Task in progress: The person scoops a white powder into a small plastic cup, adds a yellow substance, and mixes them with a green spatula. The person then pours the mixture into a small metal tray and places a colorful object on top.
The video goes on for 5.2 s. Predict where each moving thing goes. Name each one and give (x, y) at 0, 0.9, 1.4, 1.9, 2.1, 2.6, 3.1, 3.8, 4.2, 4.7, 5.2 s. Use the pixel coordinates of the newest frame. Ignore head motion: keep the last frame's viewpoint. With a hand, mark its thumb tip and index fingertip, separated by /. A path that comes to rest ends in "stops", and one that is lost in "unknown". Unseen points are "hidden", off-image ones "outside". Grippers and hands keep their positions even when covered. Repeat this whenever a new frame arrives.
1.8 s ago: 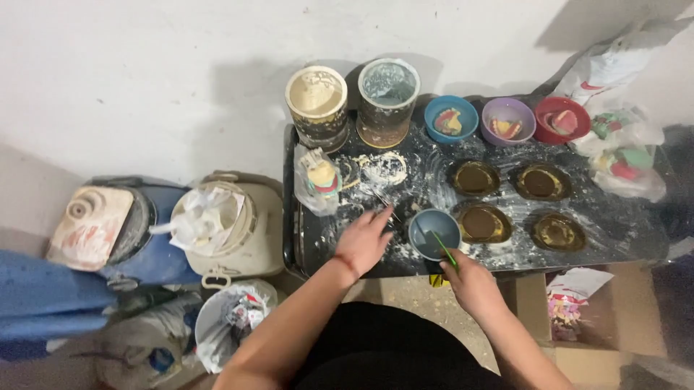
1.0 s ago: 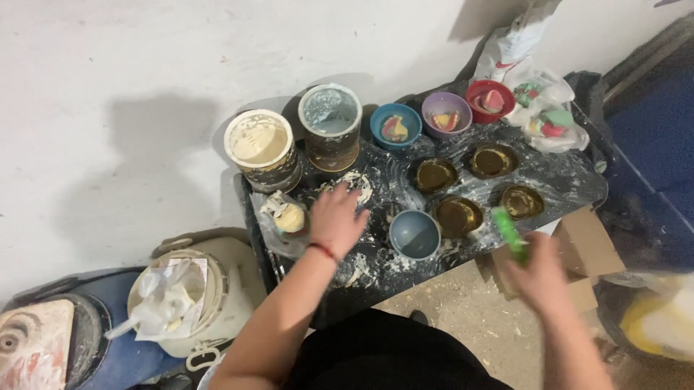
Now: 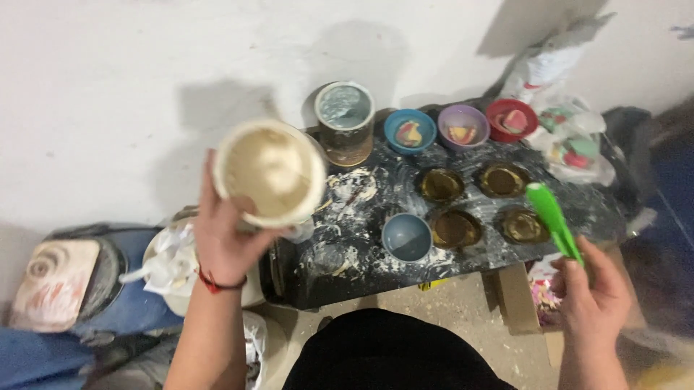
green spatula: (555, 223) (356, 265) (359, 259) (371, 252) (387, 243) (395, 249) (344, 261) (361, 258) (412, 231) (414, 240) (346, 269)
cream-rimmed canister of powder: (270, 177) (326, 274) (328, 266) (332, 263) (331, 262) (324, 262) (328, 267) (329, 263) (324, 259) (319, 262) (325, 266)
left hand: (286, 225)/(253, 205) (337, 318)/(318, 287) (340, 309)/(320, 278) (344, 306)/(328, 276) (345, 305)/(328, 274) (335, 307)/(315, 275) (340, 310)/(325, 278) (341, 306)/(325, 276) (338, 305)/(318, 273) (334, 305)/(313, 276) (338, 308)/(323, 281)
right hand: (570, 260)/(580, 240) (358, 267)/(352, 261) (378, 240)/(369, 243) (391, 235)/(383, 236) (417, 226)/(408, 227) (410, 271)/(406, 261) (351, 262)/(345, 256) (377, 243)/(374, 243) (438, 217)/(430, 217) (433, 251)/(425, 240) (350, 268)/(346, 264)

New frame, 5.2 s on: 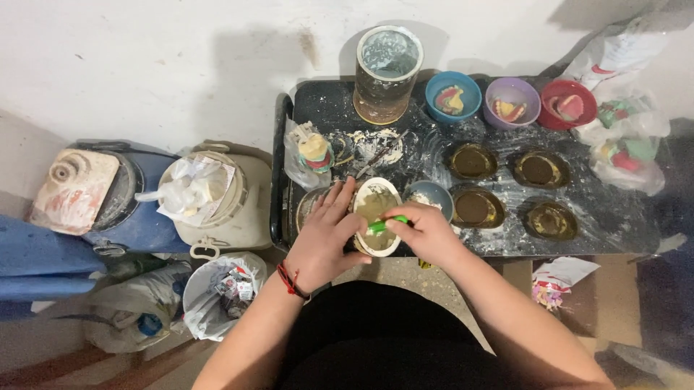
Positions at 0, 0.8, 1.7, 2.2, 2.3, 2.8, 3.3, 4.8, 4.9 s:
green spatula: (383, 225) (423, 205) (455, 217) (418, 206) (393, 213) (398, 218) (414, 211) (434, 201) (455, 197)
right hand: (388, 226)/(384, 221) (448, 198)/(442, 195) (460, 223)/(456, 216) (435, 213)/(428, 202) (401, 217)/(394, 209) (417, 211)/(411, 206) (431, 207)/(424, 201) (460, 198)/(453, 196) (484, 195)/(476, 193)

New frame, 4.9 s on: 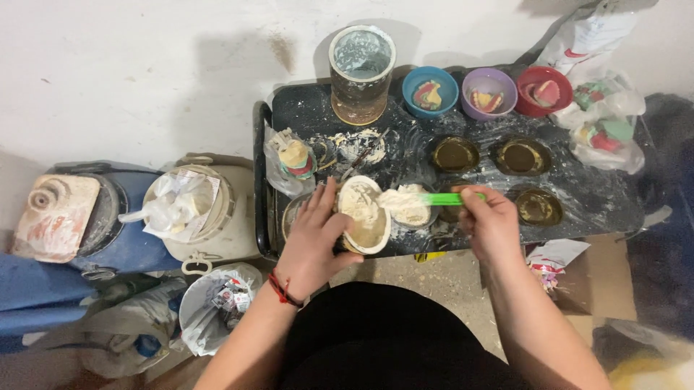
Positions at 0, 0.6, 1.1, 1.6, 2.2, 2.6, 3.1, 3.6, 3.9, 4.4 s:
green spatula: (432, 199) (445, 212) (439, 224) stops
cream-rimmed canister of powder: (351, 216) (334, 220) (235, 104) (292, 80) (297, 87) stops
purple bowl with dental model: (489, 94) (489, 94) (489, 94) (489, 94) (501, 96) (519, 103) (484, 190) (480, 200) (477, 199) (476, 193)
left hand: (361, 260)/(348, 231) (330, 268)/(313, 241) (247, 160)/(208, 132) (303, 108)/(275, 95) (349, 204)/(336, 173) (373, 220)/(374, 201) (376, 218)/(376, 201) (379, 235)/(377, 211) (382, 241)/(379, 208) (385, 244)/(379, 209)
right hand: (466, 191)/(458, 189) (447, 213)/(447, 207) (447, 217)/(437, 217) (470, 186)/(461, 181) (486, 133)/(494, 132) (503, 154)/(515, 149) (474, 240)/(485, 228) (473, 243)/(485, 233) (472, 241)/(483, 230) (474, 235)/(485, 224)

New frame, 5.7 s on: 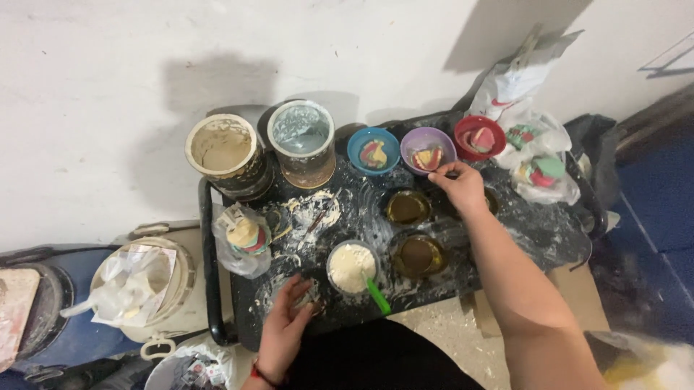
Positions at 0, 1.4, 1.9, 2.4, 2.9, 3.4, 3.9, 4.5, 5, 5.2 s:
green spatula: (375, 292) (373, 291) (371, 280) (375, 274) (377, 276) (377, 274) (377, 276) (359, 275) (359, 274) (372, 256)
left hand: (309, 305)/(298, 276) (363, 302)/(344, 241) (361, 298)/(344, 244) (360, 292)/(346, 248) stops
right hand: (430, 175)/(441, 178) (370, 293)/(364, 287) (364, 283)/(363, 277) (370, 276)/(365, 272) (370, 279)/(366, 276) (368, 281)/(366, 275) (368, 278)/(365, 277) (346, 284)/(357, 283) (348, 283)/(344, 276) (360, 258)/(356, 255)

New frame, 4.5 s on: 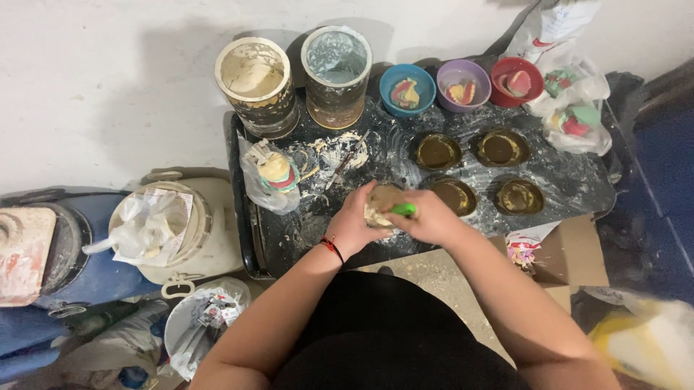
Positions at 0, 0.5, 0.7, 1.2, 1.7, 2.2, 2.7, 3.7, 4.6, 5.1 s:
green spatula: (399, 209) (397, 209) (411, 191) (412, 194) (413, 197) (407, 209) (418, 223) stops
teal bowl with dental model: (408, 90) (408, 90) (408, 90) (408, 90) (408, 90) (408, 90) (408, 90) (422, 89) (444, 185) (442, 199)
left hand: (392, 229)/(375, 182) (395, 228)/(375, 184) (392, 229)/(374, 184) (391, 232)/(373, 184) (389, 232)/(372, 184) (390, 237)/(371, 186) (387, 258)/(354, 198) (383, 268)/(357, 214) (384, 265)/(361, 217) (385, 270)/(363, 220)
right hand: (381, 221)/(391, 220) (382, 221)/(378, 213) (395, 196)/(389, 193) (396, 201)/(392, 196) (397, 205)/(395, 198) (396, 213)/(389, 207) (416, 126)/(423, 101) (420, 116)/(435, 112) (455, 218)/(469, 207) (448, 232)/(464, 221)

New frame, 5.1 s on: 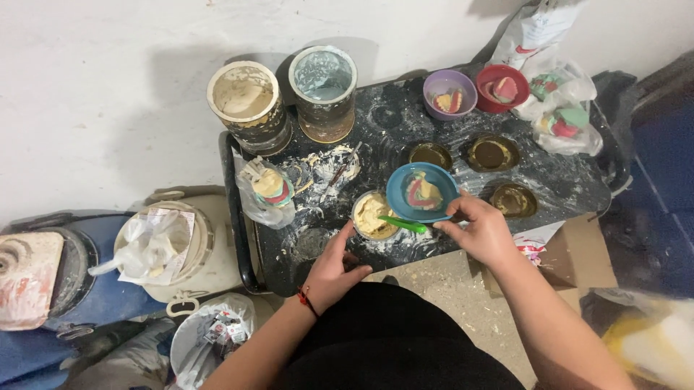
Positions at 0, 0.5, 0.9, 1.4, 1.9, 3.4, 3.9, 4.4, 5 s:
green spatula: (401, 223) (401, 223) (401, 223) (401, 223) (412, 218) (422, 203) (417, 200) (397, 215) (399, 200)
small gray-blue mixing cup: (376, 216) (376, 216) (376, 216) (376, 216) (385, 211) (387, 210) (387, 214) (381, 216) (398, 230)
teal bowl with dental model: (422, 193) (421, 191) (412, 135) (396, 105) stops
left hand: (372, 267)/(351, 219) (369, 267)/(349, 221) (364, 264)/(339, 220) (349, 268)/(321, 228) (392, 246)/(364, 189) (395, 238)/(374, 187) (388, 240)/(365, 185) (344, 202)/(378, 181) (384, 204)/(400, 194)
right hand: (433, 227)/(448, 215) (439, 224)/(452, 213) (426, 165)/(439, 159) (401, 129)/(416, 128) (412, 230)/(402, 204) (408, 209)/(402, 205) (407, 202)/(407, 191) (412, 216)/(415, 214) (421, 190)/(423, 190)

